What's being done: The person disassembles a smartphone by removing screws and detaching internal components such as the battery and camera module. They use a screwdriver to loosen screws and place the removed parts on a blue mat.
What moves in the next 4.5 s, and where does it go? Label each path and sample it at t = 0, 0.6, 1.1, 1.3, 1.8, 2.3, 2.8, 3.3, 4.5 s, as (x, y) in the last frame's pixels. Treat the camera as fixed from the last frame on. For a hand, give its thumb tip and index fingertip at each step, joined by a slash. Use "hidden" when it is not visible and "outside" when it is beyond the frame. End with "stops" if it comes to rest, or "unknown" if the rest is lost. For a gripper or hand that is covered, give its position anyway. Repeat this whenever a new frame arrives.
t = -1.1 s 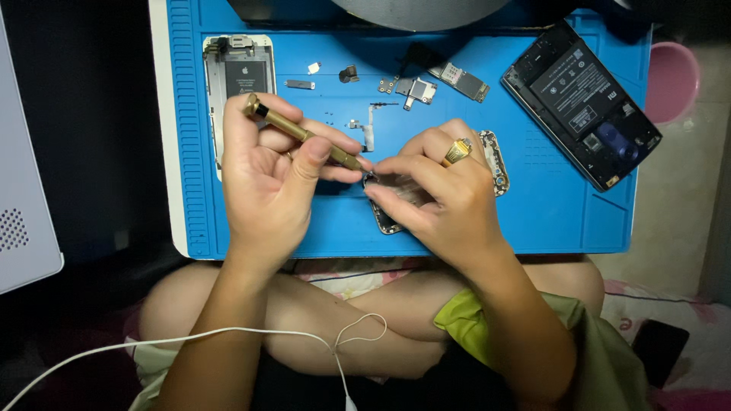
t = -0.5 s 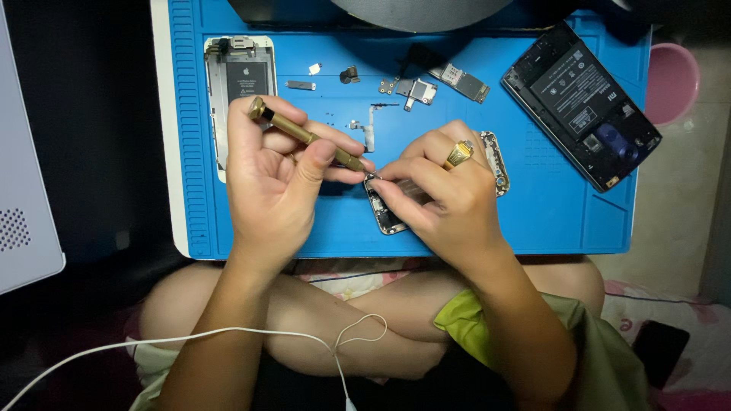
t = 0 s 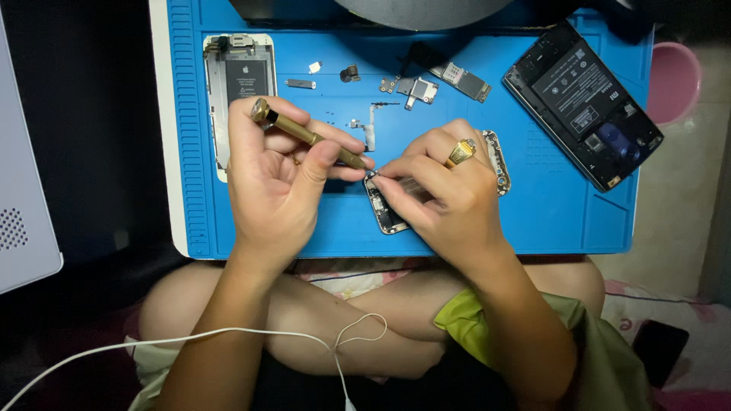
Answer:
gold precision screwdriver: (311, 138) (340, 160) (345, 160) (345, 159) (344, 156) (343, 157) hidden hidden hidden
left hand: (331, 137)/(300, 128) (369, 181)/(330, 139) (374, 176)/(338, 140) (375, 175)/(340, 142) (373, 175)/(340, 136) (370, 173)/(336, 138) (381, 179)/(376, 162) (374, 183)/(389, 168) (380, 183)/(403, 167)
right hand: (372, 170)/(385, 177) (418, 154)/(397, 156) (416, 153)/(393, 157) (416, 153)/(393, 157) (414, 152)/(392, 157) (413, 153)/(392, 157) (412, 154)/(393, 158) (410, 152)/(393, 161) (399, 152)/(391, 161)

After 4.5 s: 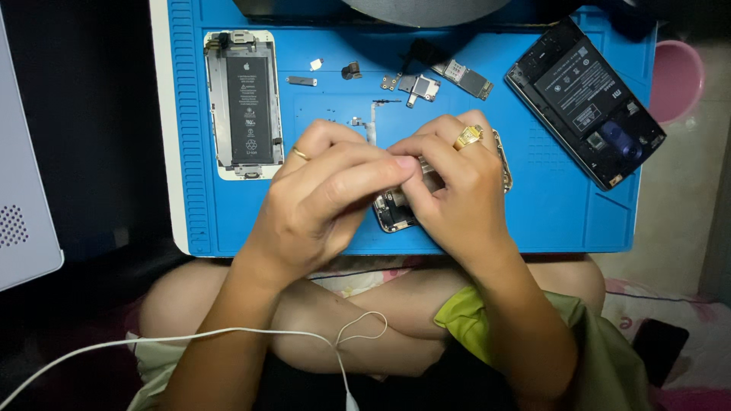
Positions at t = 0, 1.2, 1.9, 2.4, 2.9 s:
gold precision screwdriver: hidden (288, 108) (315, 130) stops
left hand: (382, 180)/(406, 163) (300, 115)/(250, 65) (329, 137)/(258, 78) (329, 136)/(262, 80) (330, 138)/(263, 81)
right hand: (401, 149)/(394, 158) (417, 151)/(394, 155) (369, 170)/(383, 169) (373, 168)/(387, 176) (376, 167)/(385, 177)

